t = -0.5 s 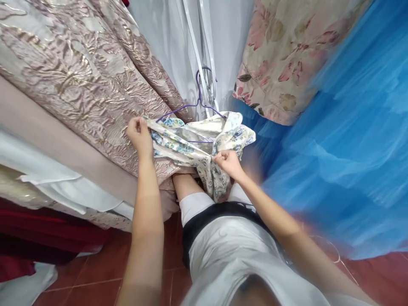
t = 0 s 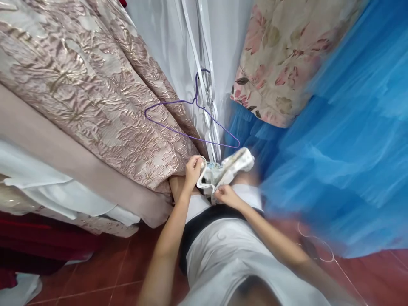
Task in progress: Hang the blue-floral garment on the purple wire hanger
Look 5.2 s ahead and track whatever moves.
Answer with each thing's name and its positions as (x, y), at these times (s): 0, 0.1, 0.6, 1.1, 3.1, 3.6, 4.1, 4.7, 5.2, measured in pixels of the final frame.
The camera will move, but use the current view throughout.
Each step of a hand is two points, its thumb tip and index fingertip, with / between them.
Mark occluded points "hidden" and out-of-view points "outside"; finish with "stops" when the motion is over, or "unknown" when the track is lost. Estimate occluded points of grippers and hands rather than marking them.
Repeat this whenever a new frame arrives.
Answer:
white blue-floral garment: (220, 173) (216, 179) (233, 183) (215, 162) hidden (204, 157) (207, 160) (212, 158) (215, 154)
purple wire hanger: (194, 116) (194, 116) (194, 116) (194, 116) hidden (212, 100) (211, 113) stops
right hand: (214, 195)/(218, 199) (214, 193)/(216, 193) (247, 163)/(244, 165) (229, 107)/(233, 115) (208, 270)/(208, 270) (204, 252)/(203, 253) (217, 188)/(216, 190) (218, 180)/(221, 185) (223, 174)/(225, 179)

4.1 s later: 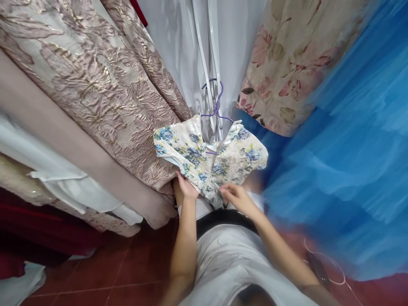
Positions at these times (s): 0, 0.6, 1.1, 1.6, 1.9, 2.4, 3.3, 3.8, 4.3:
white blue-floral garment: (210, 163) (216, 162) (218, 159) (219, 161) (221, 157) (219, 161) (233, 159) (241, 150) (249, 164)
left hand: (187, 171)/(200, 166) (196, 183)/(184, 176) (227, 191)/(229, 193) (240, 200)/(241, 202) (216, 162)/(222, 156) (224, 125)/(222, 133) (195, 158)/(197, 164) (222, 169)/(225, 175) (253, 185)/(252, 193)
right hand: (219, 191)/(218, 193) (220, 183)/(223, 189) (225, 178)/(227, 183) (224, 127)/(227, 135) (226, 137)/(228, 143) (225, 136)/(230, 145) (229, 190)/(231, 194) (232, 170)/(229, 154) (263, 151)/(277, 137)

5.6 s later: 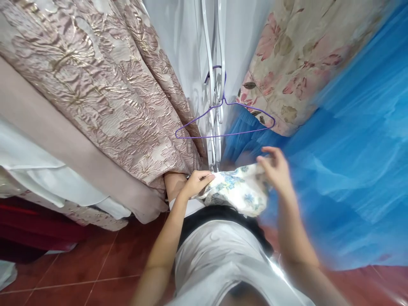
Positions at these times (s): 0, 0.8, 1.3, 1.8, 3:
white blue-floral garment: (235, 189) (220, 191) (201, 167) (200, 163) (217, 169)
left hand: (216, 176)/(208, 185) (208, 188)/(214, 181) (167, 146)/(173, 145) unknown
right hand: (258, 160)/(260, 155) (213, 172)/(223, 182) (217, 141)/(215, 136) (220, 143)/(218, 137) (263, 158)/(264, 136)

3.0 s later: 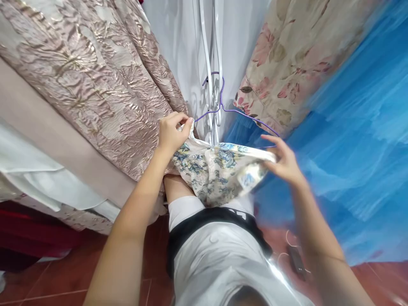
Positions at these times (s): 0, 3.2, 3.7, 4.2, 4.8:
white blue-floral garment: (215, 170) (202, 157) (201, 160) (203, 154) (205, 152)
purple wire hanger: (223, 119) (210, 113) stops
left hand: (190, 120)/(190, 126) (200, 175)/(210, 171) (191, 183)/(203, 175) (211, 195)/(212, 197) (213, 192)/(212, 196)
right hand: (260, 159)/(260, 138) (213, 189)/(214, 192) (212, 190)/(215, 195) (208, 194)/(212, 200) (209, 114)/(212, 125)

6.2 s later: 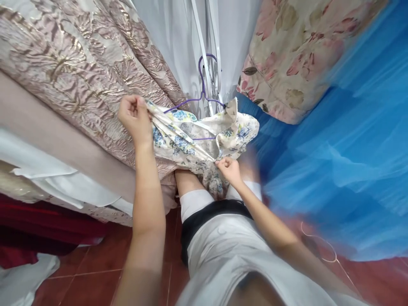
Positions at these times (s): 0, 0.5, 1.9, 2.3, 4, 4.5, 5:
white blue-floral garment: (207, 146) (226, 155) (210, 152) (212, 149) hidden hidden (214, 153)
purple wire hanger: (203, 105) (203, 105) (203, 105) (203, 105) hidden hidden (219, 104)
left hand: (138, 101)/(146, 104) (192, 157)/(193, 159) (153, 144)/(156, 144) (165, 104)/(160, 94) unknown
right hand: (215, 162)/(220, 168) (216, 184)/(218, 184) (226, 116)/(231, 114) (230, 111)/(232, 112) (215, 217)/(203, 220) (212, 205)/(204, 210) (217, 176)/(219, 176)

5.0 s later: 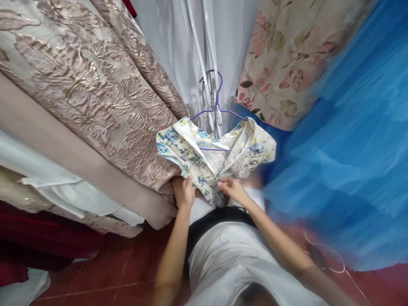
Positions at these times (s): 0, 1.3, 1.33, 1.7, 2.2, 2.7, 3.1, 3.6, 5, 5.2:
white blue-floral garment: (215, 160) (220, 153) (220, 153) (220, 152) (220, 153) (220, 153) (220, 156) (221, 155) (221, 152) (226, 151)
left hand: (190, 174)/(196, 168) (222, 188)/(223, 188) (221, 188)/(223, 188) (221, 189)/(223, 187) (221, 190)/(223, 191) (227, 193)/(227, 197) (232, 195)/(232, 199) (235, 198)/(235, 200) (159, 122)/(160, 127) (176, 144)/(176, 149)
right hand: (218, 183)/(219, 183) (224, 188)/(225, 189) (224, 188)/(226, 190) (223, 189)/(225, 192) (224, 192)/(227, 196) (226, 176)/(227, 180) (224, 144)/(225, 149) (223, 128)/(225, 134) (231, 175)/(234, 178) (234, 184)/(237, 187)

